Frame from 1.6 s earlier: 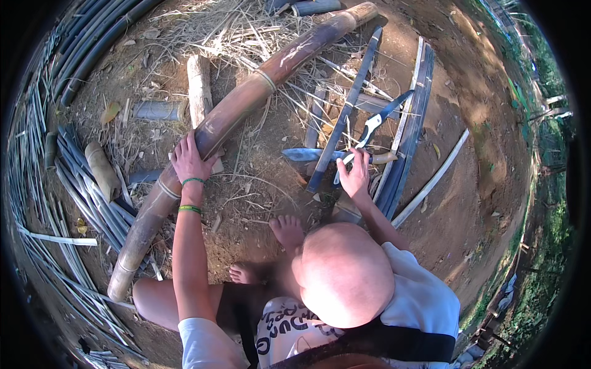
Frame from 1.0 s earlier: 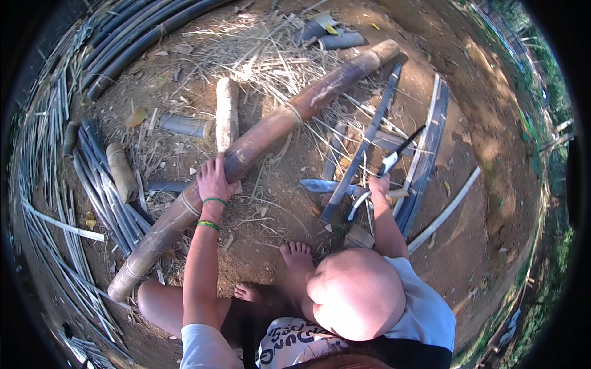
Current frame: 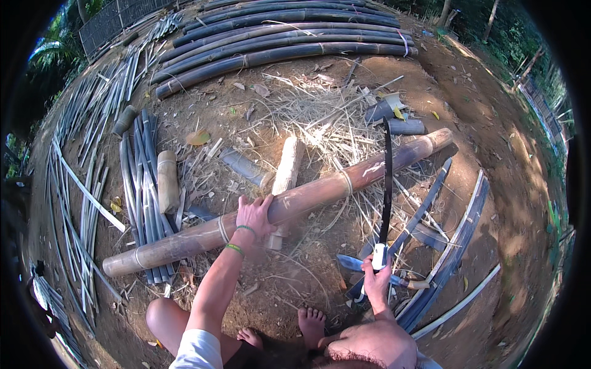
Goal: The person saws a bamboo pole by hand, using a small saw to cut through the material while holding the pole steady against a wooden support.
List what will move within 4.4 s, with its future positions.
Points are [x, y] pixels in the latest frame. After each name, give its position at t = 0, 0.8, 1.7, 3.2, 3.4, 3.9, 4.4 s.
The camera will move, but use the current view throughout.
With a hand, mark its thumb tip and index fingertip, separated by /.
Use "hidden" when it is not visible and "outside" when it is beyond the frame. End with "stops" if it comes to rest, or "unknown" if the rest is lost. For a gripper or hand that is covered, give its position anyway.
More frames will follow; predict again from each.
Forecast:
hand saw with white and black handle: [380, 252] [338, 239] [319, 266] [323, 270] [307, 234] [303, 226] [414, 250]
left hand: [276, 229]/[270, 195] [284, 228]/[273, 197] [284, 203]/[270, 197] [292, 210]/[272, 204] [291, 209]/[272, 202] [291, 209]/[272, 203] [297, 221]/[279, 195]
right hand: [367, 259]/[372, 255] [326, 254]/[330, 249] [312, 274]/[319, 277] [321, 274]/[321, 284] [305, 239]/[309, 248] [300, 231]/[304, 243] [400, 250]/[408, 255]

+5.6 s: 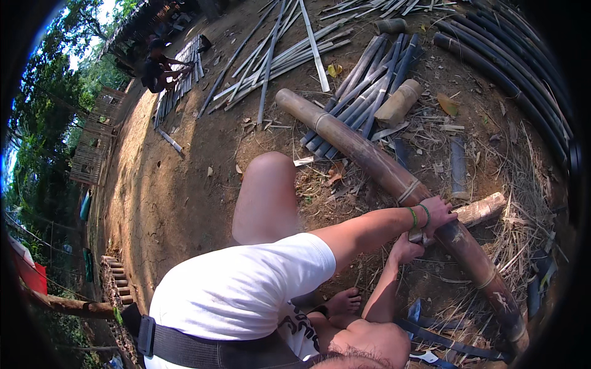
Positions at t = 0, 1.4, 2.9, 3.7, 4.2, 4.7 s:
thick brown bamboo pole: [448, 231] [451, 234] [455, 222] [444, 224] [434, 211] [433, 211]
hand saw with white and black handle: [428, 357] [428, 357] [425, 287] [415, 298] [410, 286] [424, 293]
short pale wooden log: [464, 216] [470, 228] [448, 250] stops
left hand: [427, 239]/[452, 216] [425, 232]/[451, 211] [432, 227]/[455, 199] [418, 232]/[438, 202] [411, 221]/[430, 190] [415, 225]/[432, 195]
right hand: [406, 226]/[418, 243] [423, 259]/[429, 273] [391, 298]/[401, 304] [393, 304]/[402, 303] [395, 290]/[402, 291] [408, 285]/[410, 295]

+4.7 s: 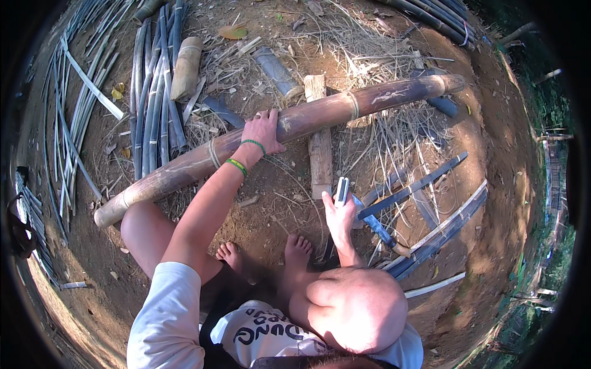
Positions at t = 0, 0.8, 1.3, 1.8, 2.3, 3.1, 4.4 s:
thick brown bamboo pole: [284, 125] [299, 129] stops
hand saw with white and black handle: [343, 187] [366, 182] [333, 200] [324, 208] [316, 186] [307, 164] [315, 168]
left hand: [279, 149]/[272, 113] [290, 150]/[287, 115] [292, 151]/[280, 116] [288, 129]/[274, 118] [290, 131]/[276, 121] [284, 156]/[268, 119] [281, 154]/[271, 121]
right hand: [324, 193]/[335, 198] [347, 183]/[354, 185] [321, 210]/[330, 206] [315, 217]/[327, 208] [310, 194]/[317, 196] [298, 175]/[312, 170] [309, 175]/[316, 177]

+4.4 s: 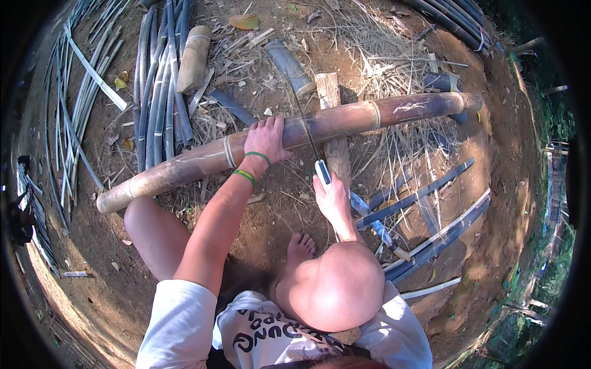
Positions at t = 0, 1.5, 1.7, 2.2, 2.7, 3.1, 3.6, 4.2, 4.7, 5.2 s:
hand saw with white and black handle: [321, 170] [315, 151] [334, 215] [336, 219] [351, 180] [349, 197] [347, 201] [342, 207] [332, 211] [328, 201]
left hand: [287, 154]/[279, 118] [289, 153]/[279, 118] [287, 153]/[277, 118] [287, 154]/[277, 118] [292, 151]/[284, 106] [301, 155]/[300, 121] [301, 134]/[278, 107] [293, 153]/[287, 111] [286, 153]/[276, 113] [287, 153]/[278, 116]
right hand: [316, 177]/[323, 179] [312, 163]/[318, 168] [323, 213]/[332, 216] [324, 213]/[333, 216] [338, 184]/[339, 183] [338, 203]/[341, 201] [335, 207]/[340, 199] [331, 214]/[339, 201] [325, 217]/[333, 203] [320, 205]/[327, 197]

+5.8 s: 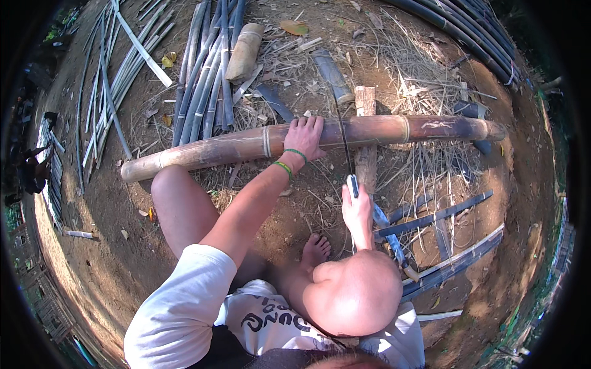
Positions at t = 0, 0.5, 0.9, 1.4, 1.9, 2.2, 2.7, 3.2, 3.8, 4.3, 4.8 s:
hand saw with white and black handle: [352, 184] [352, 182] [358, 218] [358, 218] [367, 167] [376, 199] [365, 199] [352, 208] [350, 176] [349, 162] [348, 139]
left hand: [321, 153]/[318, 120] [321, 153]/[318, 119] [320, 152]/[317, 119] [319, 153]/[317, 119] [323, 154]/[322, 116] [333, 157]/[337, 123] [330, 147]/[321, 107] [323, 154]/[317, 115] [324, 154]/[317, 117] stops
right hand: [345, 187]/[352, 187] [344, 186]/[351, 189] [348, 215]/[354, 214] [348, 213]/[354, 210] [358, 169]/[358, 169] [367, 199]/[368, 197] [356, 201]/[360, 197] [345, 210]/[350, 209] [343, 182]/[349, 187] [342, 167]/[348, 172] [345, 144]/[350, 150]

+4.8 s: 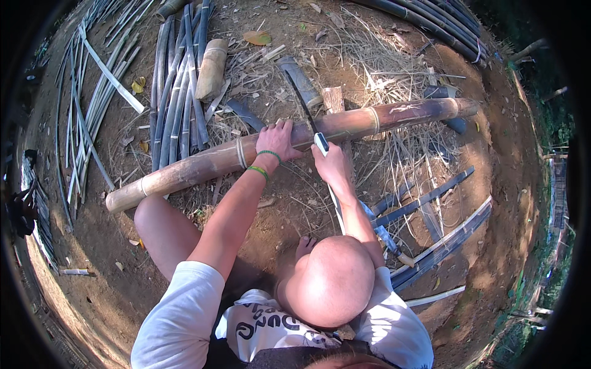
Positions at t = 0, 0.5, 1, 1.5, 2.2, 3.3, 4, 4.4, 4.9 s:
hand saw with white and black handle: [320, 142] [359, 209] [348, 209] [334, 210] [339, 204] [344, 198] [329, 162] [334, 191] [338, 208]
left hand: [303, 157]/[290, 121] [311, 163]/[307, 126] [303, 155]/[294, 115] [295, 158]/[286, 120] [297, 156]/[286, 122] stops
right hand: [318, 147]/[324, 152] [350, 211]/[352, 206] [339, 212]/[342, 207] [326, 215]/[331, 215] [329, 202]/[335, 205] [333, 194]/[339, 194] [322, 170]/[328, 175] [324, 194]/[332, 197] [327, 204]/[333, 206]

